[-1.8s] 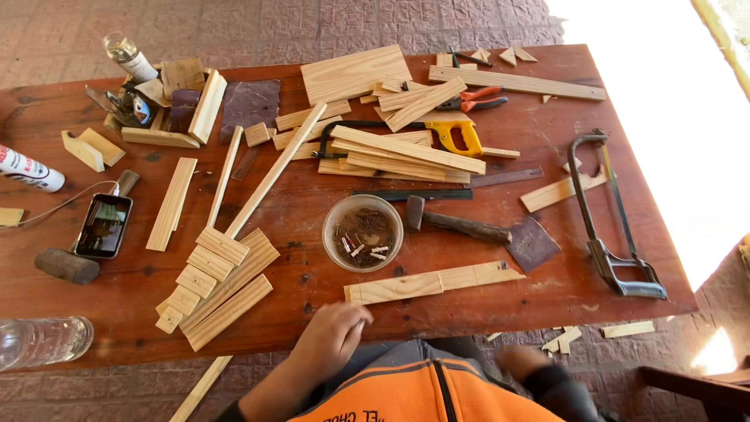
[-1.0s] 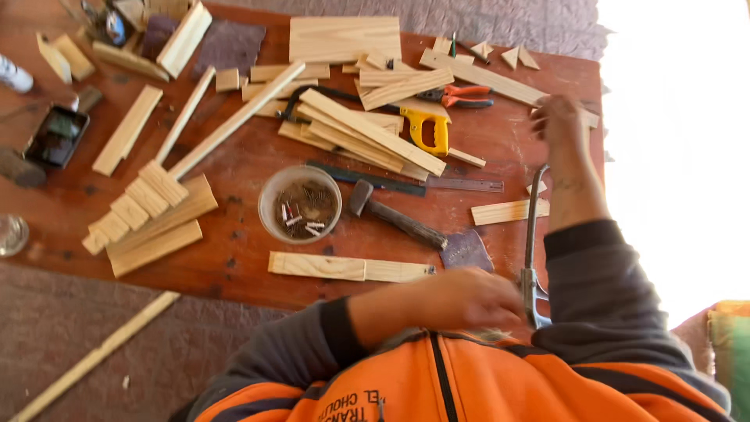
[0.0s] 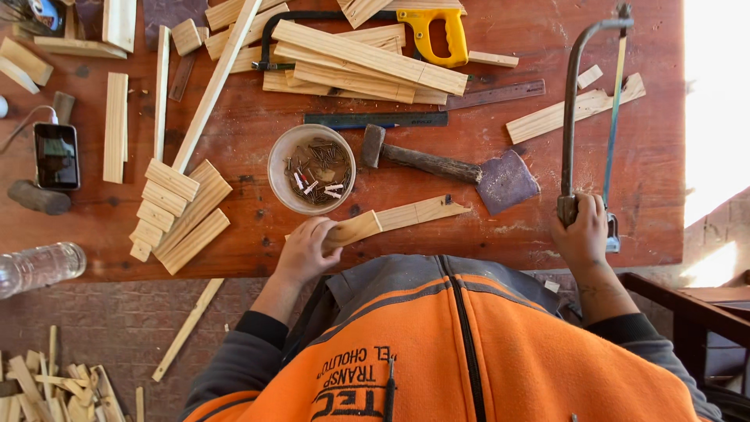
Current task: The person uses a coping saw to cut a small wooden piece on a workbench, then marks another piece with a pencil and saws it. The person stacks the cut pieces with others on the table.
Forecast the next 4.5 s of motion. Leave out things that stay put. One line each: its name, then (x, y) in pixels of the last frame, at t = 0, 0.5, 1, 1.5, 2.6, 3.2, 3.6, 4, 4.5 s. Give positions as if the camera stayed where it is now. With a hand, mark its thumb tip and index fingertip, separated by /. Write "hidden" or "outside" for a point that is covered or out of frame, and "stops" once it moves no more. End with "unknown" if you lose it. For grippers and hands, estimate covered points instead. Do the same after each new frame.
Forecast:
metal-framed hacksaw: (593, 135) (685, 163) outside outside outside outside outside outside outside
short pine wood piece: (340, 233) (479, 218) (685, 203) outside (670, 193) (708, 196) (712, 196) (713, 195) (707, 195)
long pine strip with dark knot: (382, 220) (359, 226) stops
left hand: (340, 249)/(339, 223) (447, 238)/(459, 204) (610, 215)/(630, 185) outside (645, 210)/(657, 182) (695, 209)/(707, 181) (699, 208)/(715, 181) (699, 210)/(718, 180) (696, 210)/(708, 183)
right hand: (558, 216)/(575, 199) (657, 263)/(645, 235) outside outside outside outside outside outside outside

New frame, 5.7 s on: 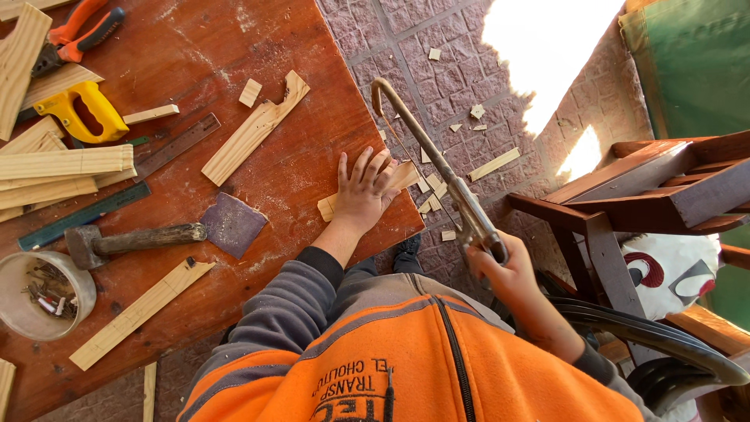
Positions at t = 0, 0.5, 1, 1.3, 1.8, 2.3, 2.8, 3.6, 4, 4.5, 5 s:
metal-framed hacksaw: (434, 168) (441, 169) (423, 158) (415, 159) (410, 143) (418, 132) (419, 138) (416, 138) (415, 142) (443, 187) (422, 153)
right hand: (469, 254)/(472, 266) (479, 249)/(478, 256) (450, 233)/(448, 238) (433, 214)/(435, 221) (431, 203)/(433, 212) (446, 214)/(450, 224) (444, 220)/(449, 229) (442, 225)/(447, 233) (438, 224)/(441, 228) (472, 285)/(480, 297) (449, 234)/(453, 241)

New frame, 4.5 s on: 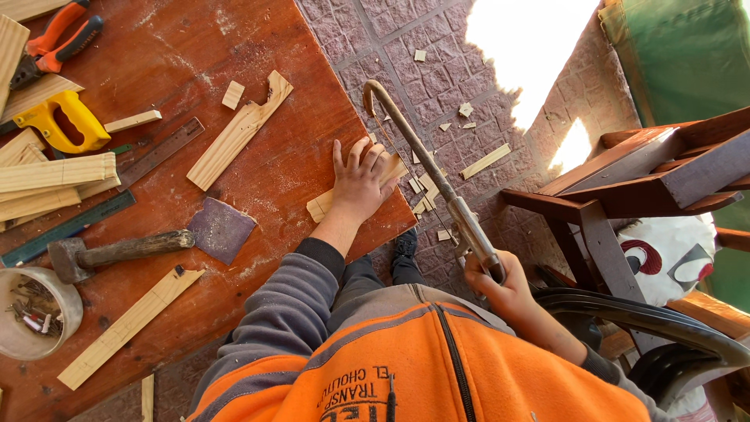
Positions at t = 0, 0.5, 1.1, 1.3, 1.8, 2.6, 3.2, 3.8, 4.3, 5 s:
metal-framed hacksaw: (430, 178) (407, 146) (407, 118) (406, 125) (405, 130) (404, 135) (433, 192) (437, 200) (439, 203) (427, 187)
left hand: (395, 180)/(385, 157) (400, 185)/(390, 162) (400, 190)/(398, 163) (401, 189)/(395, 158) (402, 191)/(391, 164) stops
right hand: (465, 276)/(474, 287) (438, 226)/(444, 232) (436, 196)/(438, 203) (431, 201)/(435, 209) (425, 208)/(430, 216) (421, 232)/(429, 243) (450, 293)/(462, 302) (459, 298)/(468, 303) (459, 299)/(470, 307) (448, 272)/(453, 284)

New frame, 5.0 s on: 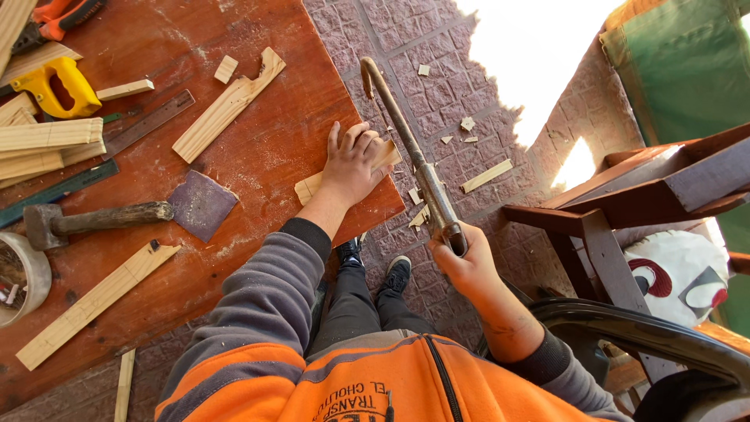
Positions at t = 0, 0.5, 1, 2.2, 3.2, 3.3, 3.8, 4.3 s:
metal-framed hacksaw: (412, 155) (411, 157) (443, 216) (385, 101) (382, 99) (386, 99) (420, 172) (448, 186)
right hand: (432, 248)/(437, 260) (437, 252)/(440, 261) (469, 323)/(485, 338) (407, 175)/(411, 179) (401, 176)/(405, 183) (404, 184)/(407, 191) (437, 275)/(443, 288) (469, 306)/(481, 325)

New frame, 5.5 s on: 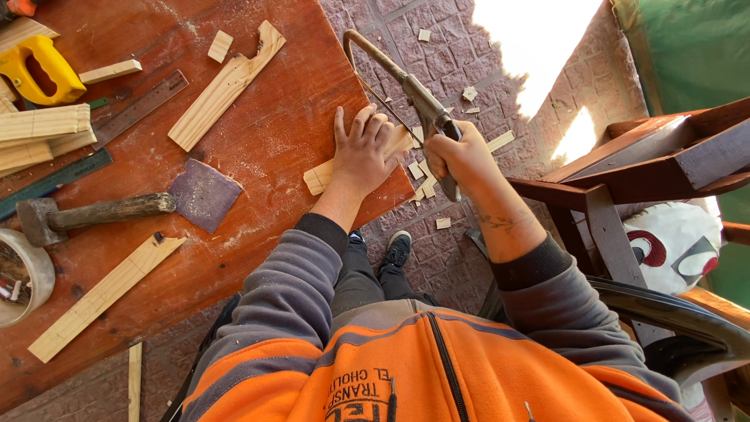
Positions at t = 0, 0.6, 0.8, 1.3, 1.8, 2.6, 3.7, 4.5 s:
metal-framed hacksaw: (404, 94) (409, 103) (426, 130) (482, 202) (441, 151) (418, 102) (414, 103) (475, 223)
right hand: (429, 147)/(432, 152) (435, 182)/(437, 188) (456, 225)/(458, 234) (523, 317)/(531, 334) (464, 225)/(468, 239) (444, 188)/(447, 195) (430, 191)/(436, 199) (508, 337)/(513, 347)

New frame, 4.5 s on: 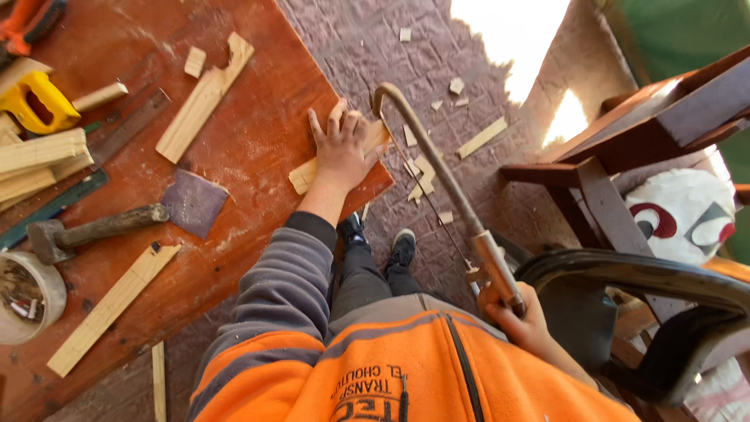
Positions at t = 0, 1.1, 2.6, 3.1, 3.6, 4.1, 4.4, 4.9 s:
metal-framed hacksaw: (445, 197) (425, 191) (382, 88) (374, 79) (376, 80) (433, 188) (440, 182) (421, 93)
right hand: (487, 305)/(495, 316) (472, 289)/(482, 294) (408, 177)/(417, 186) (404, 173)/(410, 180) (406, 179)/(411, 189) (470, 288)/(480, 299) (481, 287)/(490, 294) (453, 208)/(461, 214)

